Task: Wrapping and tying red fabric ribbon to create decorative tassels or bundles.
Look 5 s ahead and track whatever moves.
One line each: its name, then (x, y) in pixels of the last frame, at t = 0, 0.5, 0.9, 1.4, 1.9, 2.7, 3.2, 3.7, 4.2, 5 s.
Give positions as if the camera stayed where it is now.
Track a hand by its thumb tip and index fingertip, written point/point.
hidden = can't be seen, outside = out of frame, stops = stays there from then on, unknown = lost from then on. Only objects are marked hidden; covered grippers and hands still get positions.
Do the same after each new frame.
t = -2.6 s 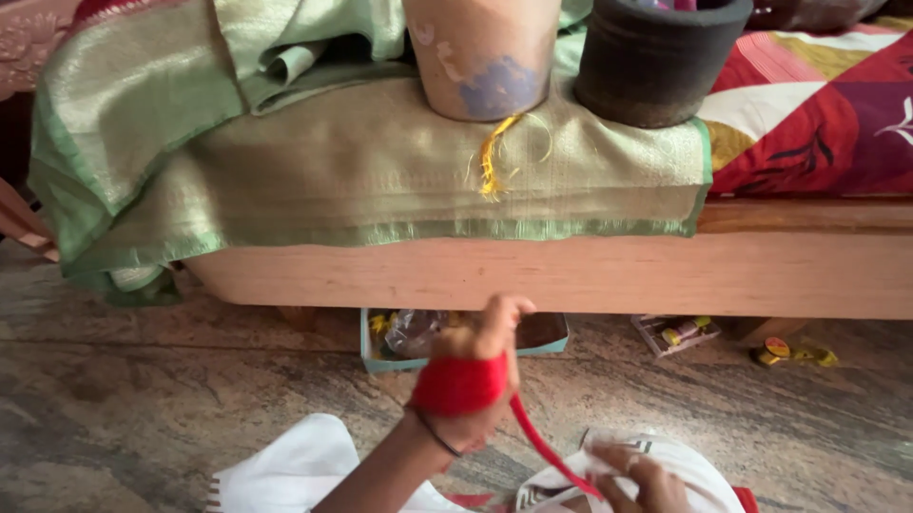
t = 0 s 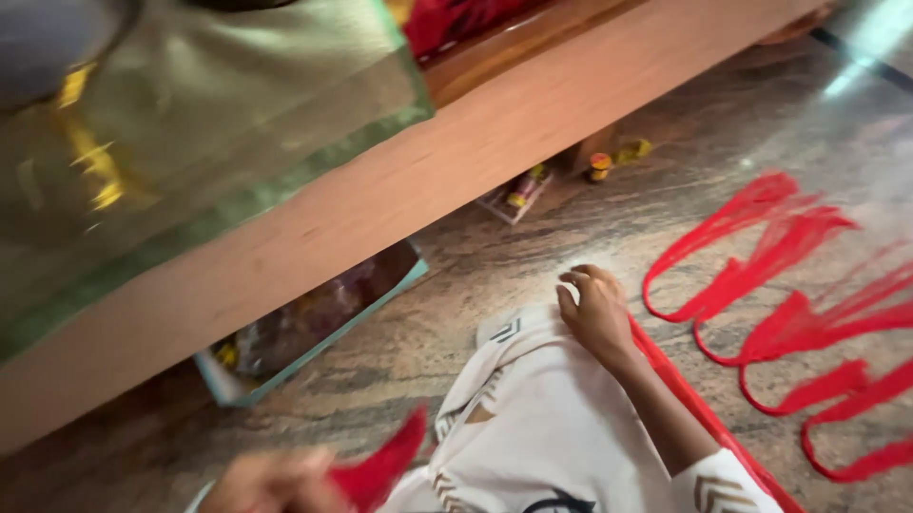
thick red thread bundle: hidden outside (182, 476) (173, 457) (197, 436) (207, 422) (208, 424) (199, 426) (165, 446) (193, 465)
looped red thread strand: hidden hidden hidden hidden hidden hidden hidden hidden (282, 490) outside
right hand: (564, 288)/(568, 276) (353, 468)/(354, 449) (323, 471)/(335, 447) (315, 449)/(312, 440) (327, 430)/(324, 405) (336, 411)/(341, 396) (328, 418)/(317, 408) (341, 401)/(332, 415) (444, 430)/(435, 442) (366, 440)/(353, 448)

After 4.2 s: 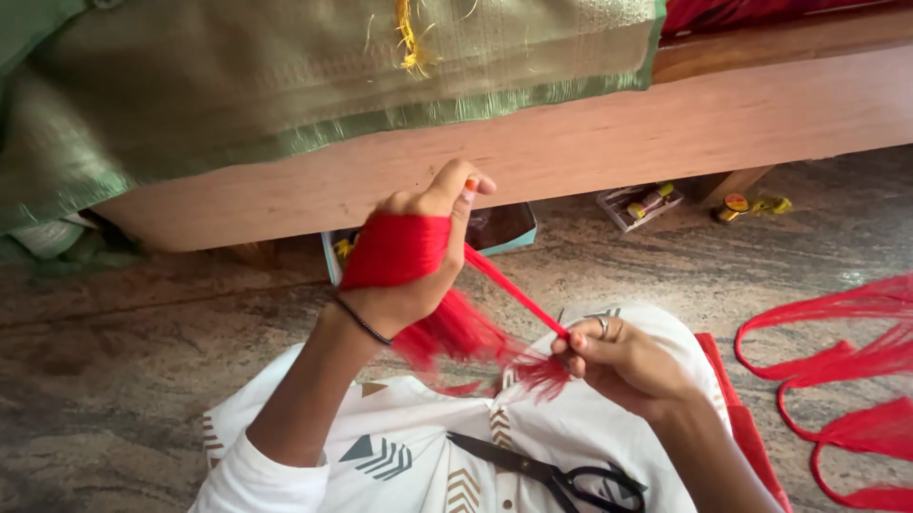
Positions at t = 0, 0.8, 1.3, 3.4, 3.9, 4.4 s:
thick red thread bundle: (399, 251) (407, 274) (393, 276) hidden hidden (536, 327)
looped red thread strand: (516, 295) (491, 291) (511, 324) (894, 263) (789, 259) (776, 282)
left hand: (470, 192)/(482, 195) (455, 219)/(461, 212) (418, 201)/(435, 193) unknown
right hand: (574, 341)/(562, 348) (517, 319)/(502, 322) (583, 370)/(574, 377) (810, 238)/(816, 247) (716, 262)/(723, 267) (602, 264)/(595, 256)

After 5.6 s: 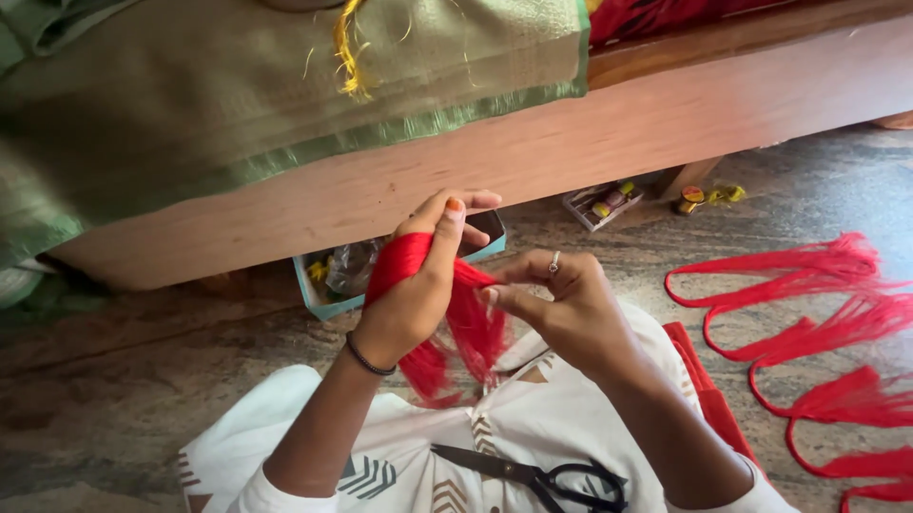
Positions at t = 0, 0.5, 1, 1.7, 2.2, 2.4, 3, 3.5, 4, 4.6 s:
thick red thread bundle: (404, 264) (395, 265) (389, 264) (374, 261) (370, 264) (363, 266) (371, 270) (377, 274) (386, 272) (355, 277)
looped red thread strand: hidden hidden hidden hidden hidden hidden hidden hidden (460, 289) (473, 325)
left hand: (455, 200)/(495, 208) (446, 206)/(484, 214) (438, 205)/(471, 213) (418, 207)/(454, 217) (414, 209)/(448, 219) (407, 212)/(444, 217) (415, 210)/(448, 212) (421, 216)/(450, 218) (429, 217)/(461, 227) (371, 195)/(392, 195)
right hand: (491, 301)/(487, 293) (470, 286)/(456, 267) (464, 278)/(453, 284) (442, 294)/(440, 286) (442, 294)/(429, 285) (443, 297)/(438, 285) (449, 298)/(446, 287) (451, 300)/(441, 300) (483, 309)/(467, 315) (547, 377)/(536, 385)

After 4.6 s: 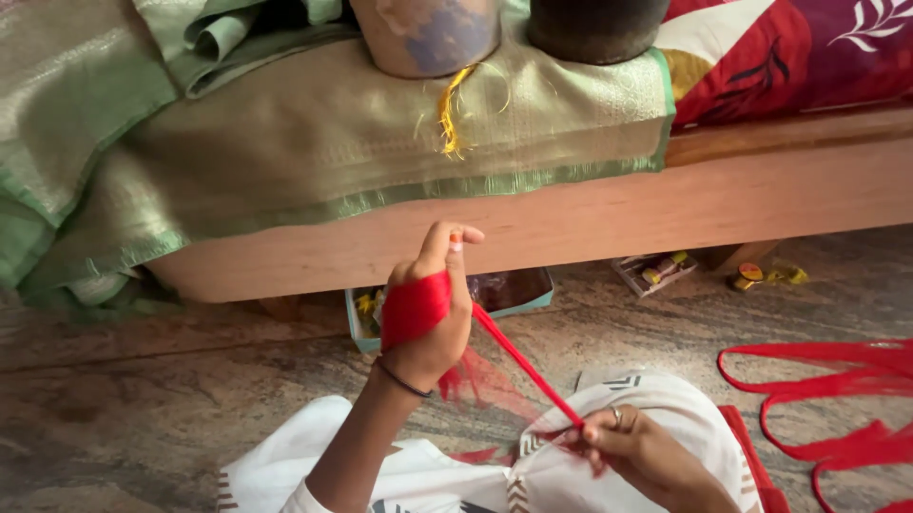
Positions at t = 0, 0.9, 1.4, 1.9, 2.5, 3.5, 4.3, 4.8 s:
thick red thread bundle: (417, 308) (395, 304) (376, 299) (400, 316) (416, 343) (355, 291) (429, 309) (414, 295)
looped red thread strand: (528, 368) (493, 330) (507, 346) (530, 350) (493, 399) (486, 334) (482, 338) (479, 341)
left hand: (456, 237)/(473, 238) (412, 231)/(427, 224) (385, 230)/(401, 226) (418, 248)/(431, 241) (440, 275)/(452, 273) (360, 215)/(380, 209) (462, 244)/(473, 244) (460, 227)/(470, 229)
right hand: (591, 428)/(578, 435) (531, 359)/(515, 364) (595, 395)/(582, 402) (605, 383)/(603, 376) (494, 370)/(482, 345) (578, 398)/(568, 407) (479, 342)/(469, 327) (486, 331)/(472, 309)

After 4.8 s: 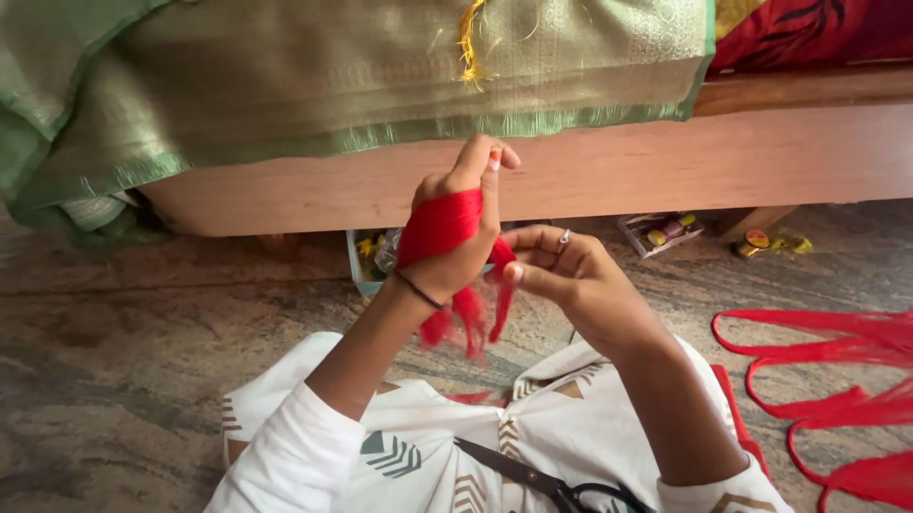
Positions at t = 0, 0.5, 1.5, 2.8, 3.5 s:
thick red thread bundle: (441, 228) (440, 224) (430, 213) (430, 293) (529, 311)
looped red thread strand: (504, 278) (523, 271) (514, 247) (529, 320) hidden
left hand: (495, 156)/(505, 160) (501, 156)/(512, 165) (482, 153)/(503, 170) (466, 215)/(487, 191) (575, 250)/(596, 241)
right hand: (510, 270)/(497, 249) (527, 263)/(519, 260) (518, 260)/(510, 259) (569, 363)/(559, 370) (576, 335)/(552, 317)

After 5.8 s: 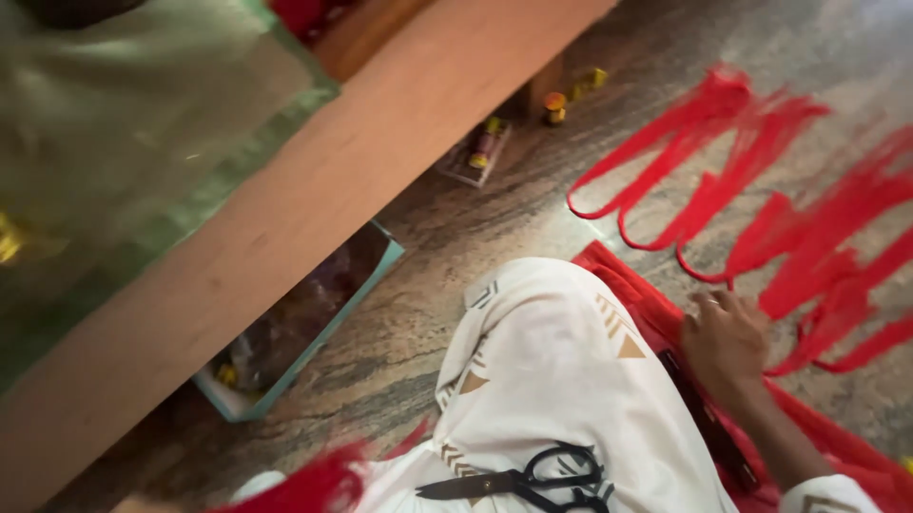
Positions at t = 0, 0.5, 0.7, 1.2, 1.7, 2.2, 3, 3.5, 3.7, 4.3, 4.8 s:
thick red thread bundle: hidden outside outside (62, 484) (62, 478) (47, 475) (44, 477) (22, 477) outside (43, 479) (28, 510)
right hand: (683, 313)/(692, 297) (276, 423)/(258, 409) (222, 472)/(217, 463) (171, 435)/(174, 401) (186, 435)/(190, 417) (171, 435)/(178, 422) (151, 444)/(163, 440) (142, 430)/(139, 440) (153, 465)/(157, 460) (434, 462)/(440, 447) (195, 450)/(185, 461)

